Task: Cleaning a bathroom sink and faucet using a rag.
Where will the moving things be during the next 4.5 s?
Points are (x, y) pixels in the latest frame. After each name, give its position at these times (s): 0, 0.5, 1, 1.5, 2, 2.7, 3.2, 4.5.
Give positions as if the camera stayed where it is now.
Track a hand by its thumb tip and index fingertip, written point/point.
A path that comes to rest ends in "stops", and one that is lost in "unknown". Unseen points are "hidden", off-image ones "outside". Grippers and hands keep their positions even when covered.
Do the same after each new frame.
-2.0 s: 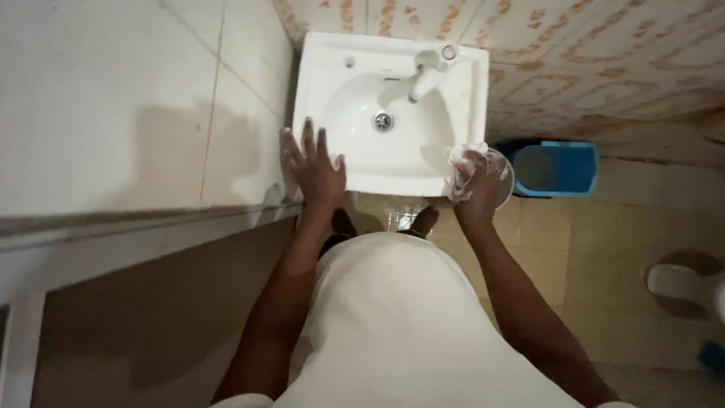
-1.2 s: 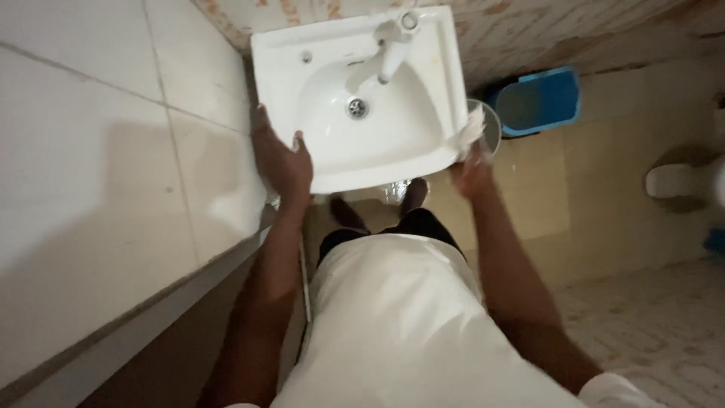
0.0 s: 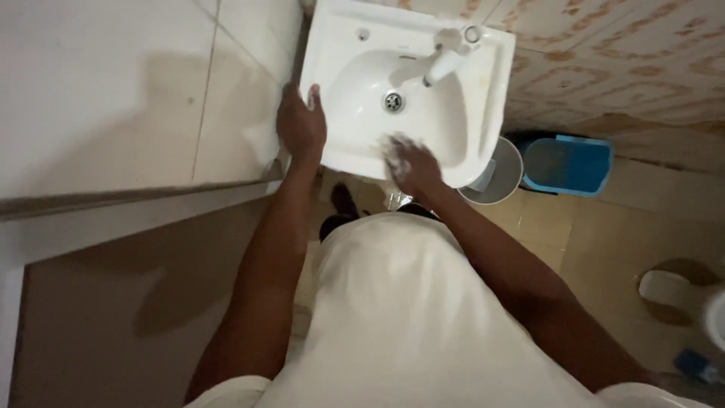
white rag: (394, 156) (382, 164) (338, 149) (382, 115) (342, 98) (360, 52) (329, 65) (321, 50)
left hand: (312, 86)/(289, 82) (318, 79)/(301, 76) (311, 80)/(295, 74) (330, 91)/(292, 76) (316, 86)/(295, 72) (317, 84)/(297, 70) (310, 85)/(298, 69) (311, 87)/(296, 69)
right hand: (388, 160)/(385, 140) (371, 164)/(370, 153) (352, 152)/(344, 131) (385, 112)/(387, 102) (351, 115)/(347, 87) (366, 63)/(373, 55) (333, 89)/(331, 79) (330, 66)/(323, 34)

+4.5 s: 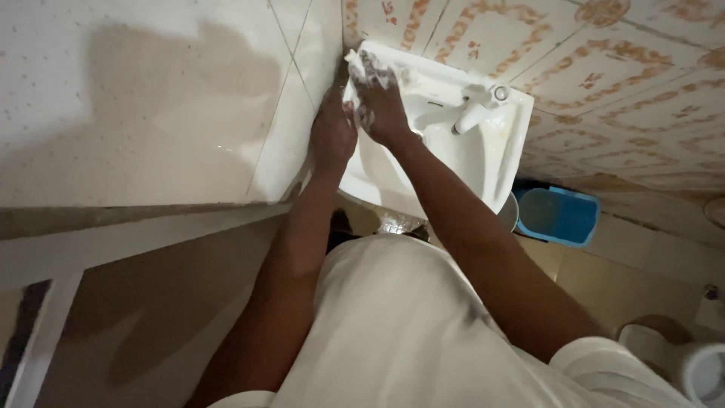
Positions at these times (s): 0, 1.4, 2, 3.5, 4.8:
white rag: (365, 75) (447, 124) (413, 154) (404, 115) (400, 109)
right hand: (369, 91)/(369, 61) (419, 149)/(438, 116) (422, 159)/(422, 159) (430, 116)/(437, 111) (423, 112)/(418, 119)

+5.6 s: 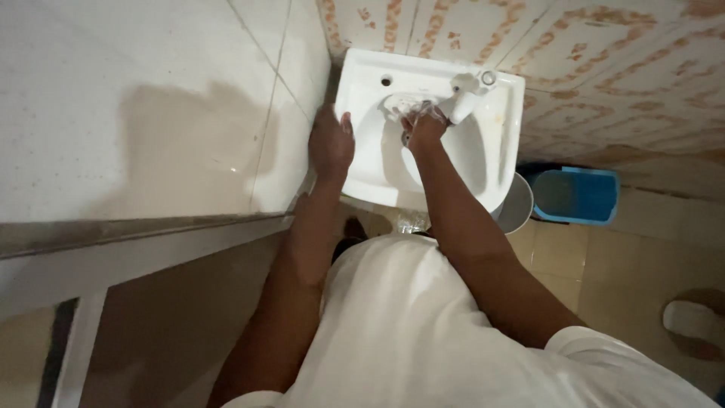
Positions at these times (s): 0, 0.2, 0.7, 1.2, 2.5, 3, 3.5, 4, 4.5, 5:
white rag: (406, 108) (409, 104) (416, 106) (407, 108) (411, 115) (413, 118) (409, 119) (396, 144) (424, 150) (424, 159)
right hand: (433, 103)/(429, 104) (435, 100)/(429, 105) (423, 100)/(431, 96) (430, 106)/(431, 103) (428, 114)/(436, 105) (425, 109)/(433, 106) (408, 113)/(414, 103) (401, 143)/(401, 135) (437, 163)/(439, 148) (439, 158)/(441, 141)

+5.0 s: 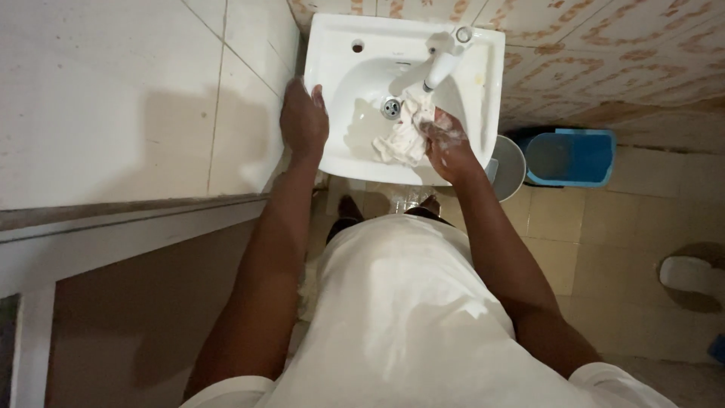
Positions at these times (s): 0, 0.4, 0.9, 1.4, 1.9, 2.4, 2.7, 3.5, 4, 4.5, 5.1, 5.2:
white rag: (408, 129) (416, 130) (411, 135) (381, 80) (383, 80) (382, 81) (384, 84) (387, 78) (397, 74) (380, 83) stops
right hand: (423, 126)/(424, 108) (430, 116)/(420, 102) (432, 117)/(435, 110) (401, 78)/(406, 76) (425, 74)/(433, 69) (399, 64)/(411, 60) (396, 65)/(410, 60) (402, 67)/(409, 67) (392, 70)/(416, 65) (405, 62)/(416, 65) stops

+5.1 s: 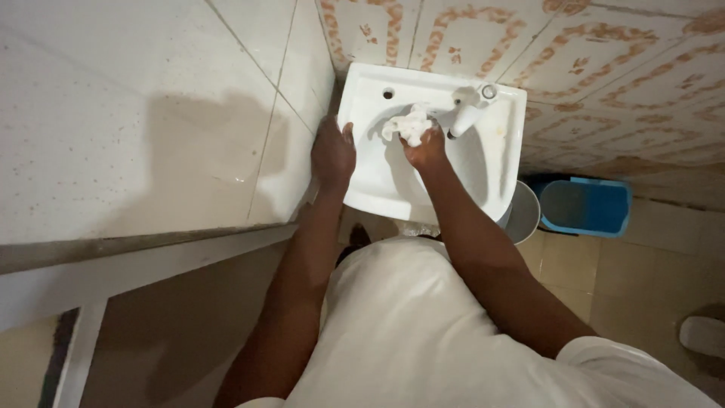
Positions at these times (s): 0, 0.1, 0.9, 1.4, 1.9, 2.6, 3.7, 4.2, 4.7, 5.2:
white rag: (409, 125) (409, 126) (402, 133) (408, 125) (390, 152) (432, 168) (420, 148) (427, 146) (400, 144) (390, 159)
round faucet knob: (488, 92) (488, 92) (488, 92) (488, 92) (488, 92) (488, 92) (488, 92) (510, 92) stops
left hand: (351, 127)/(335, 118) (350, 127)/(333, 118) (345, 126)/(329, 118) (353, 125)/(338, 116) (351, 123)/(334, 115) (349, 135)/(334, 119) (438, 147)/(437, 152) (434, 146)/(436, 145) (412, 157)/(405, 134) (400, 162)/(388, 148)
right hand: (425, 113)/(436, 110) (427, 116)/(437, 112) (417, 127)/(424, 117) (410, 121)/(412, 115) (397, 145)/(396, 139) (441, 165)/(434, 156) (438, 183)/(433, 178) (487, 102)/(506, 91) (482, 129)/(487, 109) (455, 140)/(446, 143)

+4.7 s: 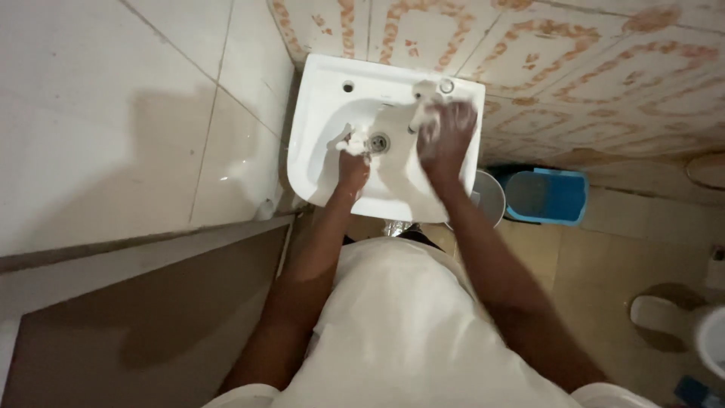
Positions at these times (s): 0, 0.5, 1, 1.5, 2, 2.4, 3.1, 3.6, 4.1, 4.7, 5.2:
white rag: (356, 142) (339, 158) (347, 165) (346, 162) (345, 161) (345, 161) (347, 159) (349, 160) (348, 157) (357, 159) (356, 158)
left hand: (368, 156)/(360, 132) (349, 160)/(337, 147) (356, 167)/(341, 154) (353, 165)/(338, 154) (352, 163)/(337, 151) (353, 163)/(338, 152) (356, 162)/(341, 149) (356, 162)/(342, 150) (355, 159)/(340, 149) (365, 162)/(353, 150) (365, 158)/(353, 147)
right hand: (428, 127)/(431, 106) (411, 137)/(402, 140) (406, 127)/(406, 130) (410, 130)/(402, 130) (426, 122)/(413, 120) (420, 128)/(419, 135) (469, 80)/(465, 80) (416, 127)/(412, 126) (451, 58)/(437, 58) (424, 135)/(419, 134) (447, 97)/(466, 69)

